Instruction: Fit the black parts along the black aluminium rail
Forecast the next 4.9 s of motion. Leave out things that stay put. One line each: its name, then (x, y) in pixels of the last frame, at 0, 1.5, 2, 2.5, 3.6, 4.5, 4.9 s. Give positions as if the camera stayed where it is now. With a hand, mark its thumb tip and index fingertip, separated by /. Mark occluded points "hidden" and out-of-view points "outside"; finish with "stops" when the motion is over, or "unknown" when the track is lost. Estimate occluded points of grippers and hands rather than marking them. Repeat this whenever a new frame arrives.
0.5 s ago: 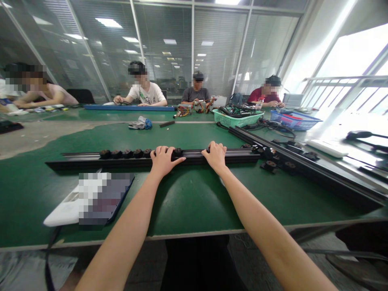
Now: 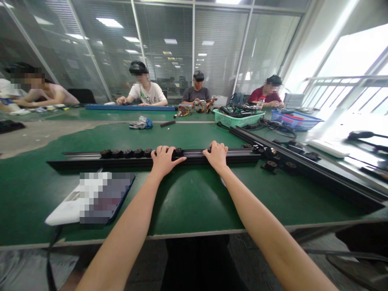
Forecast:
black plastic slider part: (212, 149) (213, 149) (214, 149) (214, 150) (217, 149) stops
right hand: (207, 149)/(209, 149) (208, 150)/(211, 149) (210, 150)/(212, 149) (210, 150)/(213, 148) (211, 149)/(214, 149) (212, 149)/(217, 151) (213, 149)/(218, 151)

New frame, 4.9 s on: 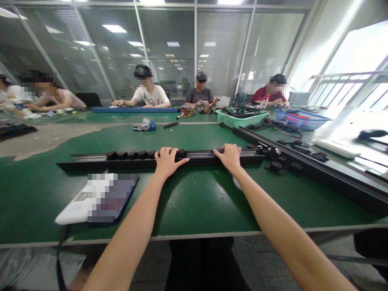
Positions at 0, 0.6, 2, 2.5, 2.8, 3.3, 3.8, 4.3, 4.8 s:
black plastic slider part: (223, 150) (225, 150) (228, 149) (229, 150) (228, 150) (229, 150) (231, 150) stops
right hand: (216, 149)/(221, 152) (218, 149)/(222, 152) (222, 149)/(227, 152) (220, 151)/(228, 152) (221, 151)/(228, 152) (222, 150)/(228, 151) (224, 150)/(229, 151) stops

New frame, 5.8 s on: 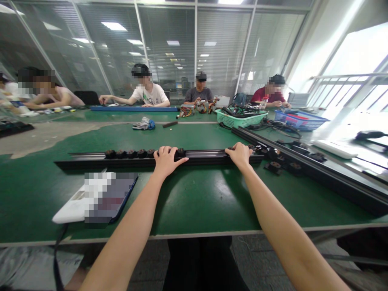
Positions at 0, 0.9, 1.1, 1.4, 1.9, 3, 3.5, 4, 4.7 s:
right hand: (227, 149)/(232, 151) (229, 150)/(233, 150) (229, 150)/(233, 150) (229, 150)/(234, 150) (230, 149)/(234, 150) (232, 149)/(237, 150) (233, 149)/(237, 150) (234, 149)/(239, 150) (236, 149)/(241, 150)

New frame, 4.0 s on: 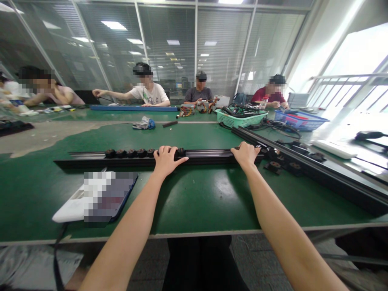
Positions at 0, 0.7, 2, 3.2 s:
right hand: (234, 149)/(238, 150) (235, 149)/(240, 150) (238, 149)/(243, 149) (244, 149)/(249, 148)

